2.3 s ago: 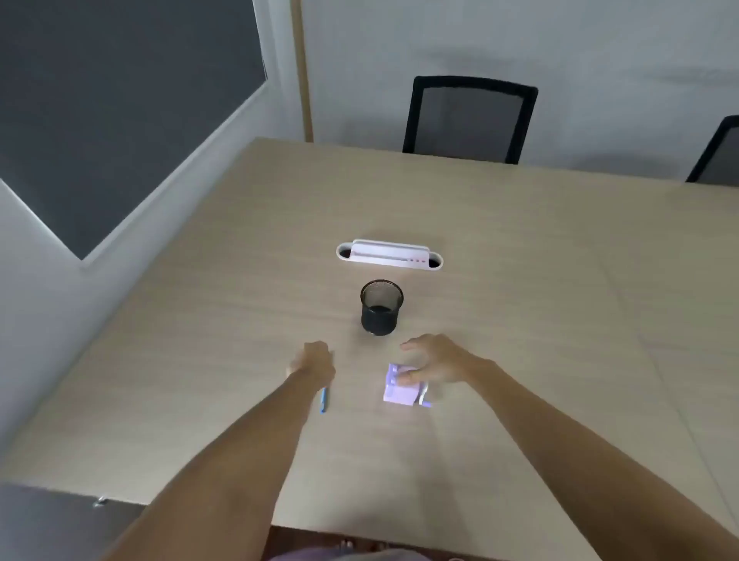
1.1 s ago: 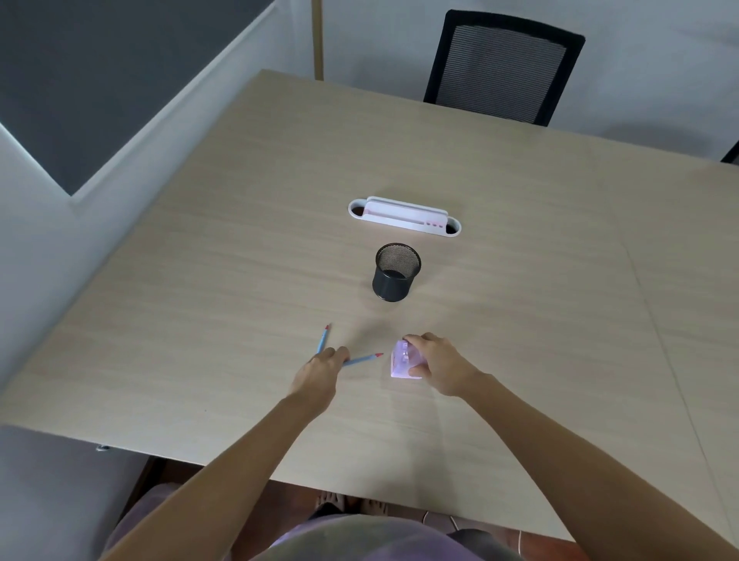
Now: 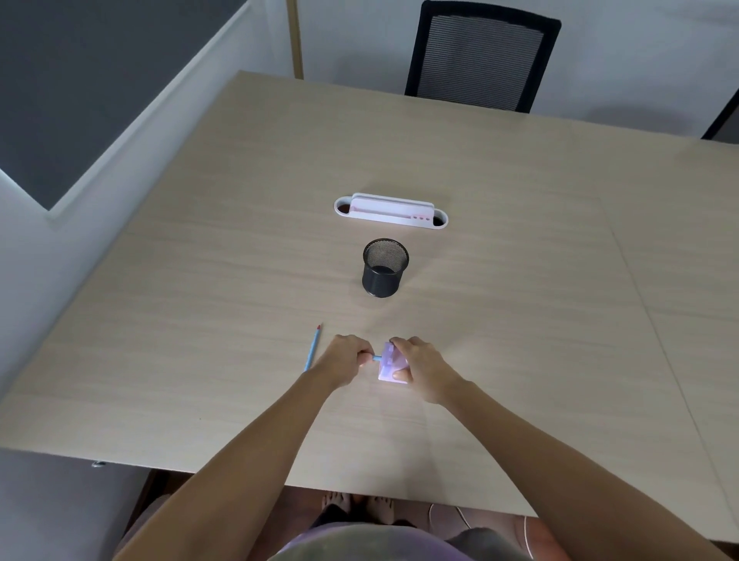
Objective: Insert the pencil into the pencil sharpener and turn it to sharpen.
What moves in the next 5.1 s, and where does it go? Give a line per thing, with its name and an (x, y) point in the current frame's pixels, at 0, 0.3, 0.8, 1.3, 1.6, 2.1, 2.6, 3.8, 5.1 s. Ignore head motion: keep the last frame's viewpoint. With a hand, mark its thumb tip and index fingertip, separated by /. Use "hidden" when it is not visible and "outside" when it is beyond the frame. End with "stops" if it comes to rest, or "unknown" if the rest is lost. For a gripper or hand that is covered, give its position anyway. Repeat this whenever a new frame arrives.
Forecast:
blue pencil: (372, 357) (375, 357) (356, 356) stops
purple hand-crank pencil sharpener: (395, 363) (396, 362) (407, 367) (409, 366) stops
left hand: (362, 353)/(367, 360) (366, 356)/(370, 353) (398, 377)/(399, 340) (394, 375)/(398, 349) (399, 375)/(401, 356) (391, 389)/(399, 364) (394, 384)/(400, 364) (399, 382)/(402, 366) (400, 375)/(403, 360)
right hand: (401, 370)/(392, 347) (397, 377)/(393, 333) (432, 380)/(426, 387) (433, 391)/(427, 394) (443, 358)/(437, 359) (437, 405)/(432, 405) (441, 384)/(430, 382) (437, 353)/(436, 358) (434, 347)/(434, 351)

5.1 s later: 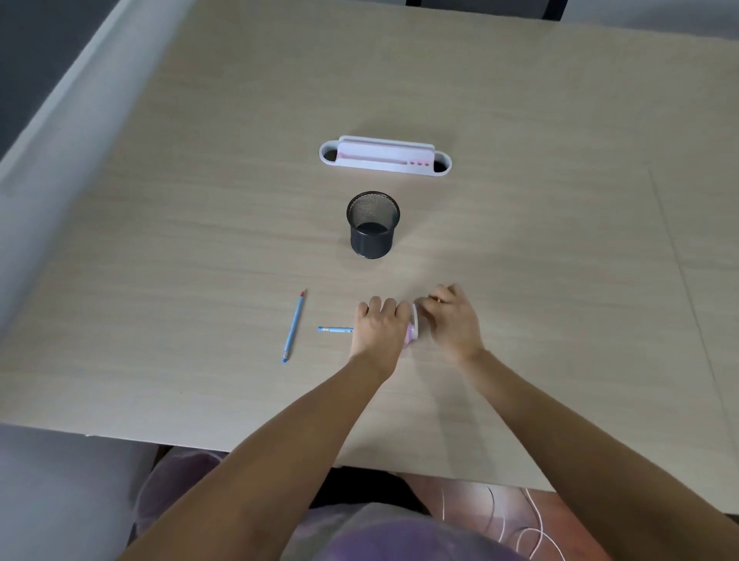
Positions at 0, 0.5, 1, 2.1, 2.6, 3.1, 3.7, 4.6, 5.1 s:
right hand: (427, 315)/(427, 321) (427, 315)/(428, 322) (428, 349)/(425, 354) (427, 316)/(426, 318) (423, 355)/(422, 362) (428, 304)/(423, 304) (423, 362)/(421, 365) (427, 304)/(424, 308) (428, 303)/(428, 307)

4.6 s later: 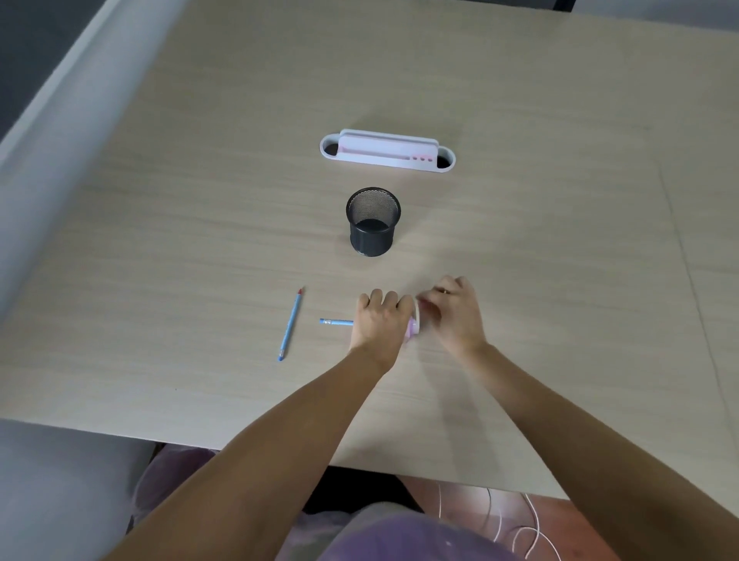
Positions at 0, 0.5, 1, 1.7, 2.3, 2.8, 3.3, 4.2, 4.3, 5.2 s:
left hand: (382, 344)/(391, 325) (378, 346)/(391, 321) (383, 344)/(391, 323) (385, 335)/(395, 315) (387, 331)/(397, 312) (389, 336)/(398, 311) (390, 330)/(397, 309) (392, 326)/(397, 312) (398, 326)/(399, 312) (394, 338)/(397, 300)
right hand: (426, 304)/(424, 308) (428, 304)/(427, 307) (432, 324)/(428, 325) (430, 300)/(429, 299) (425, 303)/(420, 303) (425, 299)/(418, 301) (429, 291)/(423, 296) (434, 296)/(428, 305) (431, 295)/(424, 304) (424, 354)/(416, 327)

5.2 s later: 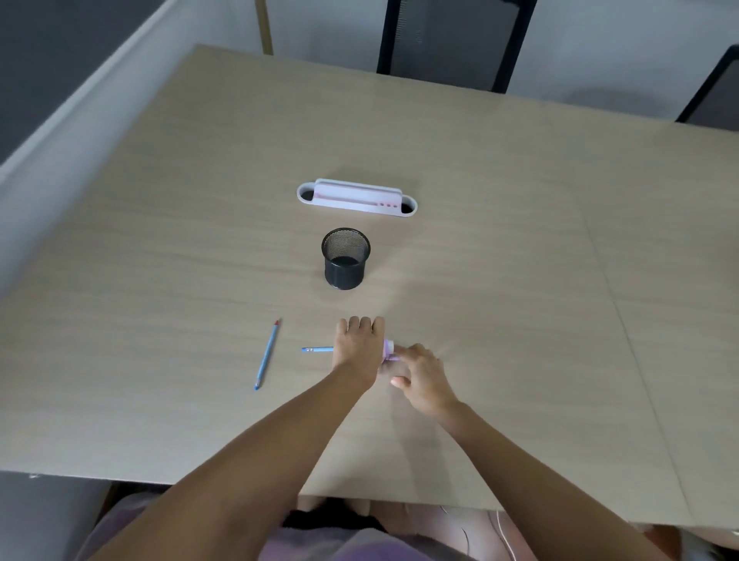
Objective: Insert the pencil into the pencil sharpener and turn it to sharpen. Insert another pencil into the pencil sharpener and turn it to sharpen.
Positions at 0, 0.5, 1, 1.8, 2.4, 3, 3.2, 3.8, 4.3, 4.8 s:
blue pencil: (323, 349) (337, 351) (337, 350) (248, 332) stops
blue pencil: (267, 354) (267, 354) (267, 354) (267, 354) (269, 344) (313, 360) (315, 357) (338, 348) (344, 349) (314, 347)
purple hand-crank pencil sharpener: (379, 349) (363, 352) (363, 351) (362, 350) (360, 350) (360, 350) (360, 350) (360, 350) (368, 351) (372, 347)
left hand: (367, 364)/(369, 328) (332, 351)/(334, 350) (329, 343)/(328, 355) (256, 342)/(254, 340) (273, 346)/(257, 343) (300, 364)/(305, 364) (302, 361)/(309, 361) (330, 346)/(333, 351) (350, 359)/(353, 308) (358, 357)/(363, 328)
right hand: (395, 379)/(387, 354) (375, 353)/(363, 330) (377, 357)/(366, 333) (374, 357)/(366, 332) (374, 359)/(366, 332) (371, 358)/(366, 330) (372, 359)/(367, 331) (372, 358)/(365, 335) (389, 369)/(392, 316) (392, 360)/(380, 357)

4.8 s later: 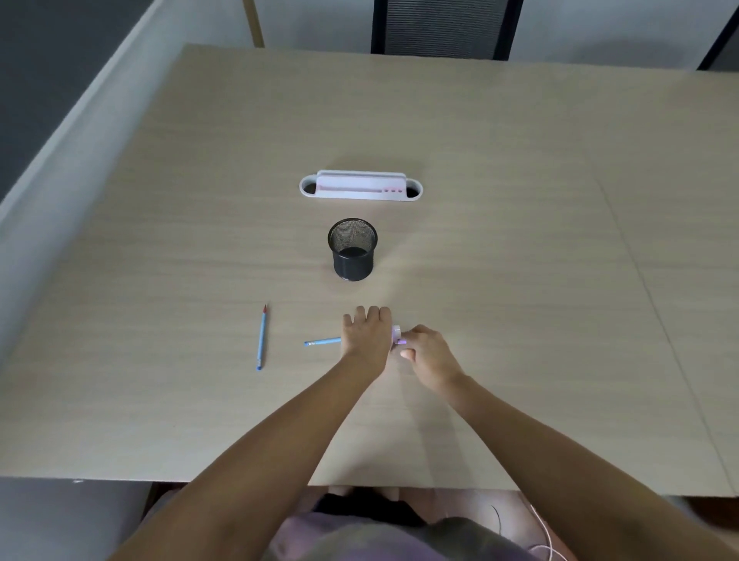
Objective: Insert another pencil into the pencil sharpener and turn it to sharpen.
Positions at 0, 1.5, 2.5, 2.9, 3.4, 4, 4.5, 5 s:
right hand: (408, 349)/(396, 346) (412, 322)/(408, 326) (405, 308)/(406, 313) (412, 310)/(409, 312) (417, 309)/(413, 313) (407, 315)/(406, 322) (407, 323)/(405, 327) (410, 340)/(404, 346)

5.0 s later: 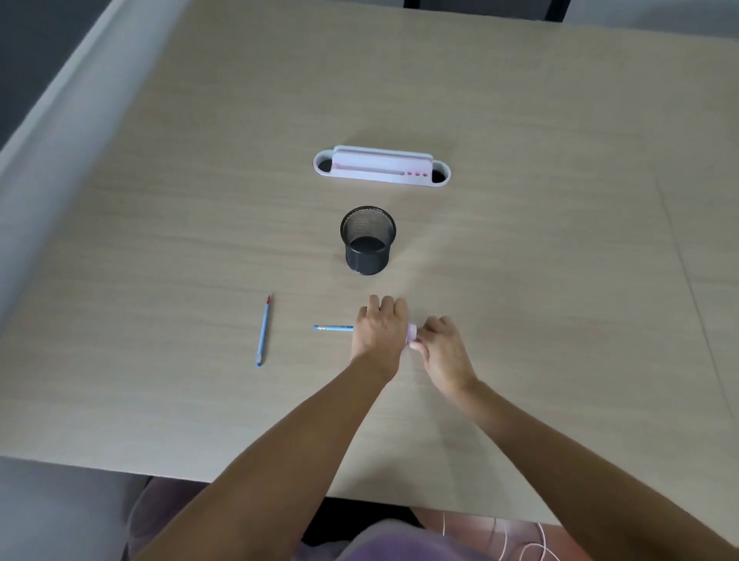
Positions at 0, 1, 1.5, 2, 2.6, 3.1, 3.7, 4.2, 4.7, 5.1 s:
left hand: (381, 339)/(391, 324) (384, 341)/(390, 316) (387, 342)/(392, 328) (388, 357)/(391, 332) (390, 350)/(391, 326) (385, 351)/(392, 324) (389, 346)/(394, 317) (388, 357)/(394, 331) (396, 338)/(396, 317) (392, 343)/(395, 315)
right hand: (423, 348)/(416, 354) (423, 348)/(425, 356) (427, 304)/(434, 317) (435, 337)/(429, 339) (432, 302)/(430, 316) (431, 312)/(427, 320) (434, 333)/(425, 337) (445, 332)/(439, 338) (445, 335)/(431, 339) (442, 356)/(427, 353)

